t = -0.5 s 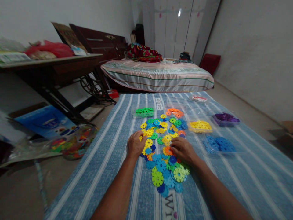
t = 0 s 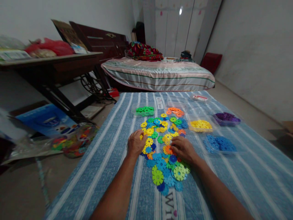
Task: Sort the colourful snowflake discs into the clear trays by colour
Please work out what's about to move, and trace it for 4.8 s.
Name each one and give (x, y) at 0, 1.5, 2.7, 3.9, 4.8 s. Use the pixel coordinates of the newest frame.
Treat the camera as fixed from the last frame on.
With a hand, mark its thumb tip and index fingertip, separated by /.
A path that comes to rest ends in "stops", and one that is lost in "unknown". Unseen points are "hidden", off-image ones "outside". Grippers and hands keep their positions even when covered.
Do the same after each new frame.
orange snowflake disc: (168, 150) (172, 123) hidden hidden hidden
right hand: (172, 147)/(170, 147) (174, 120)/(175, 122) (183, 144)/(180, 142) (184, 113)/(184, 112) (178, 160)/(177, 157)

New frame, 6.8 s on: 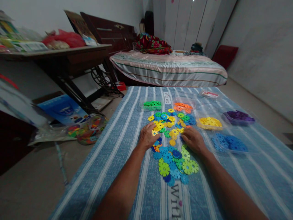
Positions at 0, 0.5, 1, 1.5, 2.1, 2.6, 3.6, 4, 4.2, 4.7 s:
orange snowflake disc: (157, 148) (157, 148) (157, 148) (159, 150) (160, 145) (179, 113) hidden hidden hidden hidden
left hand: (159, 135)/(156, 126) (150, 131)/(154, 126) (149, 131)/(153, 126) (153, 130)/(155, 128) (153, 129)/(154, 127) (153, 129)/(154, 127) (150, 130)/(154, 128) (149, 131)/(154, 127) (149, 130)/(153, 127) (150, 128)/(153, 126)
right hand: (183, 135)/(182, 138) (183, 135)/(182, 137) (159, 154)/(158, 150) (162, 149)/(164, 152) (160, 147)/(161, 151) (178, 113)/(178, 117) (156, 155)/(155, 148) (157, 142)/(159, 145) (155, 136)/(157, 136) (162, 131)/(164, 135)

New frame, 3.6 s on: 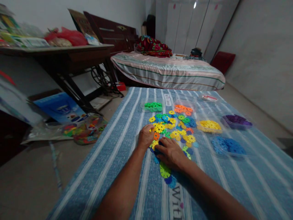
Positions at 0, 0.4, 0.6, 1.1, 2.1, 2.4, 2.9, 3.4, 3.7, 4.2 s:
orange snowflake disc: (190, 130) (190, 130) (190, 130) (190, 130) (190, 130) (190, 130) (186, 131) (186, 131) (185, 133) (184, 115)
right hand: (157, 157)/(155, 150) (158, 144)/(160, 147) (156, 137)/(158, 138) (163, 132)/(164, 136) (188, 134)/(186, 135) (184, 136)/(182, 138) (189, 134)/(186, 134) (186, 131)/(186, 131) (186, 134)/(184, 133) (185, 117)/(183, 115)

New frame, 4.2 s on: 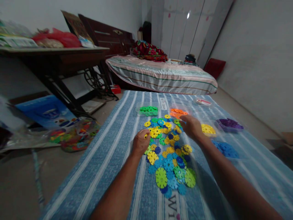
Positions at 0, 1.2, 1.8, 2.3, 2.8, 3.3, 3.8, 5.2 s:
orange snowflake disc: hidden (175, 120) (170, 119) (177, 109) hidden hidden hidden hidden
left hand: (148, 135)/(150, 134) (170, 125)/(173, 124) (171, 121)/(170, 125) (176, 108)/(177, 108) (179, 126)/(181, 124) (184, 127)/(185, 124) unknown
right hand: (181, 121)/(179, 120) (179, 132)/(178, 135) (179, 131)/(177, 135) (178, 132)/(177, 135) (179, 131)/(177, 135) (180, 131)/(178, 134) (180, 131)/(178, 135) (181, 132)/(182, 139)

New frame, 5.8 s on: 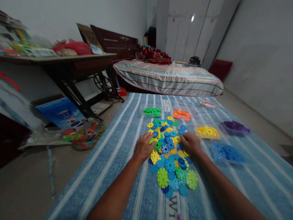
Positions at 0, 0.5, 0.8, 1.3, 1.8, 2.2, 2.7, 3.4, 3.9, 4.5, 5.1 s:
blue snowflake disc: (168, 142) (169, 145) (176, 151) (226, 144) (226, 144) (226, 144) hidden hidden hidden hidden hidden
blue snowflake disc: hidden hidden (169, 140) (169, 140) (169, 140) (176, 141) hidden hidden hidden hidden hidden
blue snowflake disc: (166, 149) (166, 149) (166, 149) (166, 149) (166, 149) (166, 149) (166, 149) (167, 151) (226, 146) hidden hidden
right hand: (181, 136)/(183, 141) (169, 148)/(172, 147) (179, 150)/(180, 152) (204, 146)/(202, 147) (169, 143)/(171, 141) (174, 143)/(175, 148) (208, 144)/(207, 142) (168, 152)/(168, 152) (219, 141)/(219, 141) (164, 145)/(165, 142) (182, 142)/(181, 144)

